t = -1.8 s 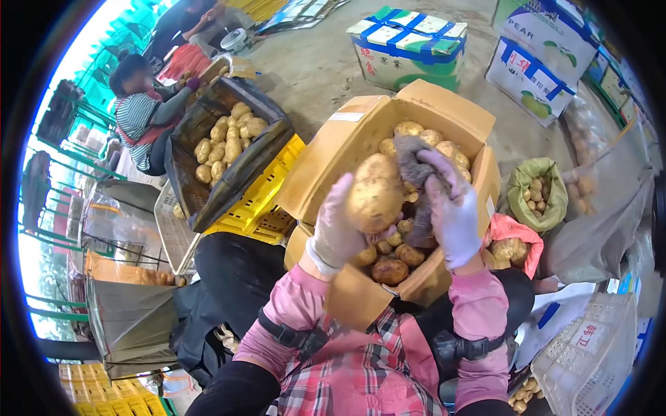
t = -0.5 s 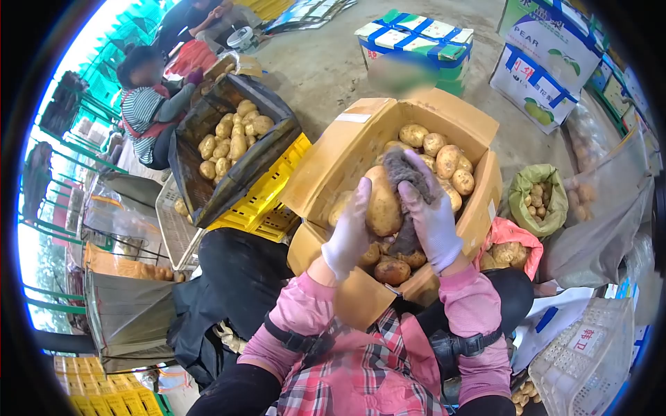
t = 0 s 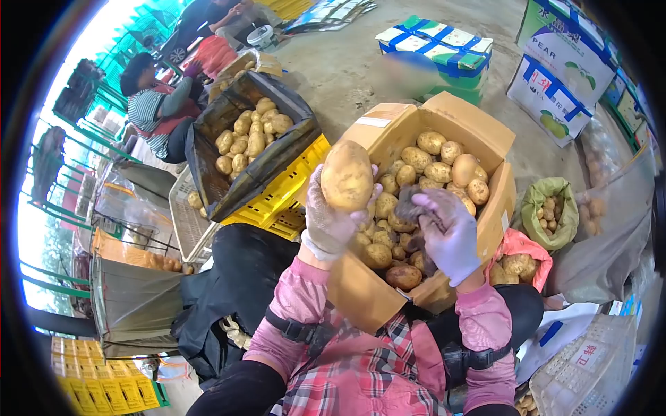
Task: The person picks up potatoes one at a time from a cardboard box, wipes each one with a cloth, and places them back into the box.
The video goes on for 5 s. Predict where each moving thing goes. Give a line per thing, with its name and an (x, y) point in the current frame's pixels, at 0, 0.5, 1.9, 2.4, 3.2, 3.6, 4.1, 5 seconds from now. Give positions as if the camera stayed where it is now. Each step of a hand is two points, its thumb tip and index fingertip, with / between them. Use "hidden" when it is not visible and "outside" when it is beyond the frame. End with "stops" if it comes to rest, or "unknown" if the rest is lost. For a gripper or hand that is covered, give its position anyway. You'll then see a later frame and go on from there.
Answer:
grey wiping cloth: (413, 208) (435, 220) (497, 217) (512, 214) (505, 206) (449, 206) (423, 219) (404, 191)
large yellow potato: (347, 177) (339, 192) hidden hidden hidden hidden hidden hidden
large round potato: hidden hidden hidden hidden (422, 195) (400, 185) (387, 188) (393, 231)
left hand: (316, 167)/(355, 155) (307, 173)/(349, 167) (443, 307)/(434, 297) (376, 384)/(372, 378) (421, 181)/(428, 184) (386, 184)/(407, 177) (376, 180)/(371, 160) (393, 220)/(397, 190)
right hand: (424, 217)/(419, 200) (448, 180)/(449, 167) (526, 180)/(520, 173) (543, 180)/(537, 170) (531, 177)/(527, 167) (456, 180)/(454, 162) (427, 200)/(427, 172) (405, 210)/(404, 184)

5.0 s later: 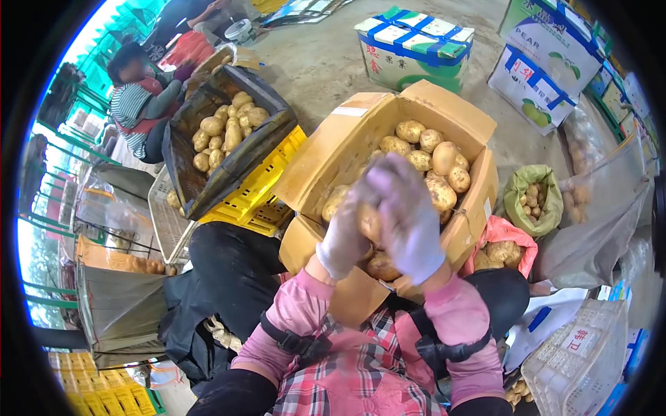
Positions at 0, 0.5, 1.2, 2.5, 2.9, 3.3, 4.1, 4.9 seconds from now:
grey wiping cloth: (381, 179) (388, 176) (383, 240) (462, 196) (421, 199) (377, 182) (412, 191) (385, 179)
large round potato: (371, 220) (385, 224) (362, 217) hidden hidden hidden hidden hidden
oval tan potato: hidden hidden hidden (408, 163) (382, 168) (354, 178) (352, 188) (380, 213)
left hand: (371, 209)/(375, 178) (384, 197)/(401, 188) (337, 193)/(362, 192) (414, 154)/(411, 158) (353, 156)/(389, 149) (332, 163)/(369, 156) (325, 174)/(366, 170) (376, 196)/(384, 185)
right hand: (383, 198)/(380, 171) (390, 190)/(385, 179) (384, 185)/(382, 169) (496, 155)/(490, 143) (434, 182)/(446, 139) (370, 204)/(376, 162) (426, 157)/(427, 137) (377, 188)/(383, 158)

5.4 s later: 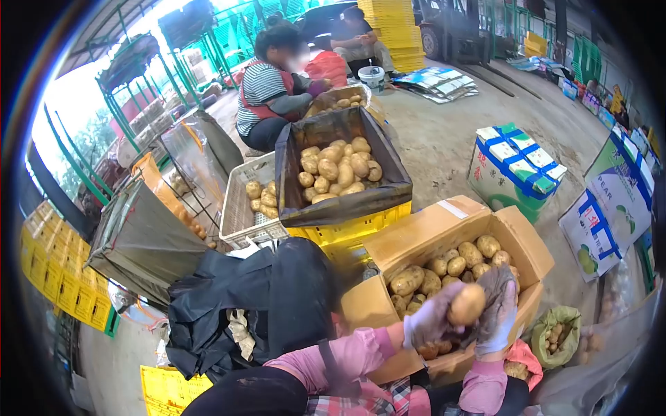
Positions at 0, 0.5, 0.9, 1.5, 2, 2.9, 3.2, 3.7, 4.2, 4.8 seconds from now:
grey wiping cloth: (491, 296) (494, 309) (481, 295) (480, 297) (470, 308) (541, 311) (541, 317) (528, 306) (498, 290) (490, 293)
oval yellow potato: hidden hidden hidden hidden hidden hidden hidden (467, 290) (449, 270) (460, 307)
left hand: (458, 284)/(474, 295) (469, 297)/(482, 308) (465, 298)/(477, 303) (461, 289)/(467, 304) (451, 282)/(467, 291) (439, 239)/(442, 245) (470, 302)/(465, 299) (477, 292)/(472, 290) (438, 247)/(463, 254) (454, 280)/(471, 294)
right hand: (513, 283)/(503, 267) (507, 281)/(500, 277) (482, 285)/(482, 280) (484, 282)/(479, 279) (488, 284)/(484, 271) (575, 308)/(573, 294) (571, 310)/(569, 297) (548, 306)/(554, 290) (505, 296)/(528, 271) (491, 282)/(486, 269)

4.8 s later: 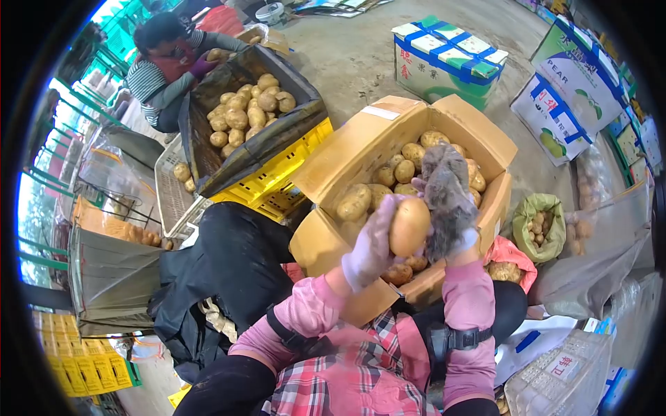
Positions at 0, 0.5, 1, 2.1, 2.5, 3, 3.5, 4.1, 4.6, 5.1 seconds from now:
grey wiping cloth: (447, 198) (416, 211) (415, 205) (522, 220) (518, 207) (462, 186) (429, 207) (436, 196) (444, 218) (439, 210)
oval yellow potato: (409, 227) (388, 221) (380, 201) hidden hidden hidden hidden hidden hidden hidden
oval tan potato: hidden hidden hidden (408, 171) (407, 172) (436, 174) (395, 191) (406, 211) (428, 225) (419, 239)
left hand: (389, 197)/(420, 207) (386, 203)/(412, 207) (365, 182)/(396, 184) (412, 170)/(403, 167) (420, 168)/(410, 164) (427, 153)/(449, 159) (378, 171)/(408, 173) (397, 184)/(411, 187) (419, 195)/(431, 192) (399, 207)/(414, 202)
right hand: (444, 184)/(434, 169) (402, 199)/(411, 176) (409, 210)/(431, 171) (551, 203)/(543, 189) (534, 194)/(529, 185) (455, 185)/(472, 163) (415, 209)/(416, 188) (422, 207)/(426, 180) (453, 185)/(437, 177) (437, 194)/(427, 183)

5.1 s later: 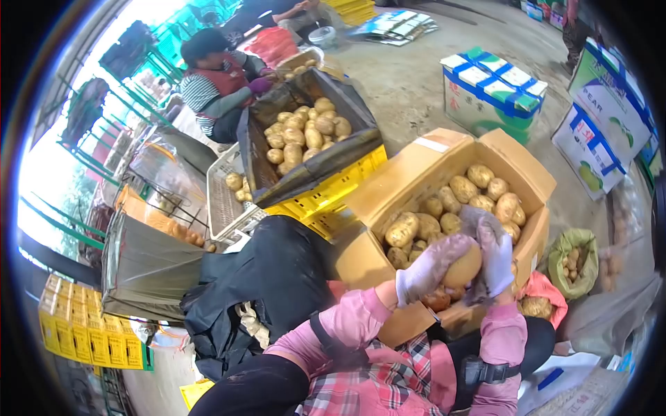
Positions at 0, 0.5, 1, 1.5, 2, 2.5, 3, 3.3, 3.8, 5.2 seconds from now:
grey wiping cloth: (481, 239) (532, 241) (530, 247) (514, 233) (480, 210) (430, 239) (441, 236) (466, 243) (413, 249) (457, 236)
large oval potato: hidden hidden (475, 224) (443, 197) (449, 227) (415, 209) (420, 213) (437, 250) (412, 208) (396, 223)
left hand: (446, 233)/(459, 230) (420, 163)/(428, 170) (483, 237)/(475, 204) (440, 170)/(470, 180) (468, 229)/(471, 211) (402, 196)/(428, 196) (405, 192)/(431, 188) (447, 251)/(442, 219) (408, 206)/(438, 210) (396, 209)/(429, 209)
right hand: (480, 224)/(472, 214) (569, 238)/(565, 219) (561, 233)/(561, 218) (528, 227)/(546, 200) (484, 211)/(484, 189) (446, 256)/(439, 240) (438, 245)/(459, 210) (477, 214)/(466, 201) (418, 266)/(418, 245) (472, 222)/(476, 207)

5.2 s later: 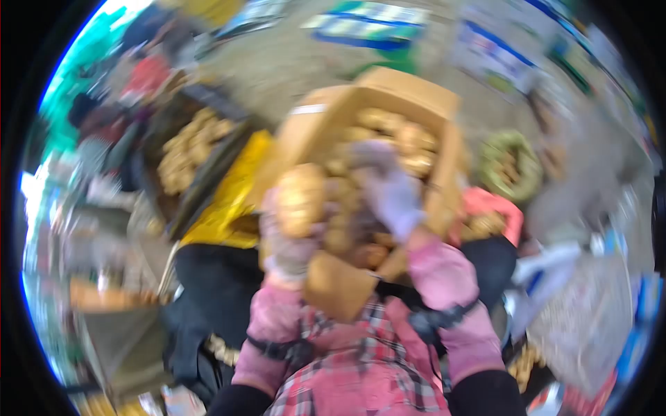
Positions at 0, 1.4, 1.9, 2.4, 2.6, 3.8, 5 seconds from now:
grey wiping cloth: (366, 187) (367, 216) (367, 216) (367, 216) (367, 216) (367, 216) (367, 142)
large oval potato: (302, 200) (498, 234) (498, 234) hidden hidden hidden hidden
dirt-spotted yellow potato: hidden (368, 180) (368, 180) (368, 180) (368, 180) (368, 181) (293, 165)
pink bag of potatoes: (486, 218) (475, 229) (483, 237) (490, 235) (481, 224) (495, 214) (495, 214)
left hand: (272, 191)/(308, 176) (353, 190)/(361, 186) (331, 201)/(341, 200) (327, 199)/(335, 195) (302, 205)/(309, 200) (369, 188)/(373, 187) (256, 163)/(282, 143)
right hand: (361, 169)/(361, 152) (506, 254)/(507, 252) (507, 267)/(511, 259) (496, 205)/(498, 180) (484, 193)/(483, 185) (406, 144)/(407, 135) (337, 164)/(343, 115)

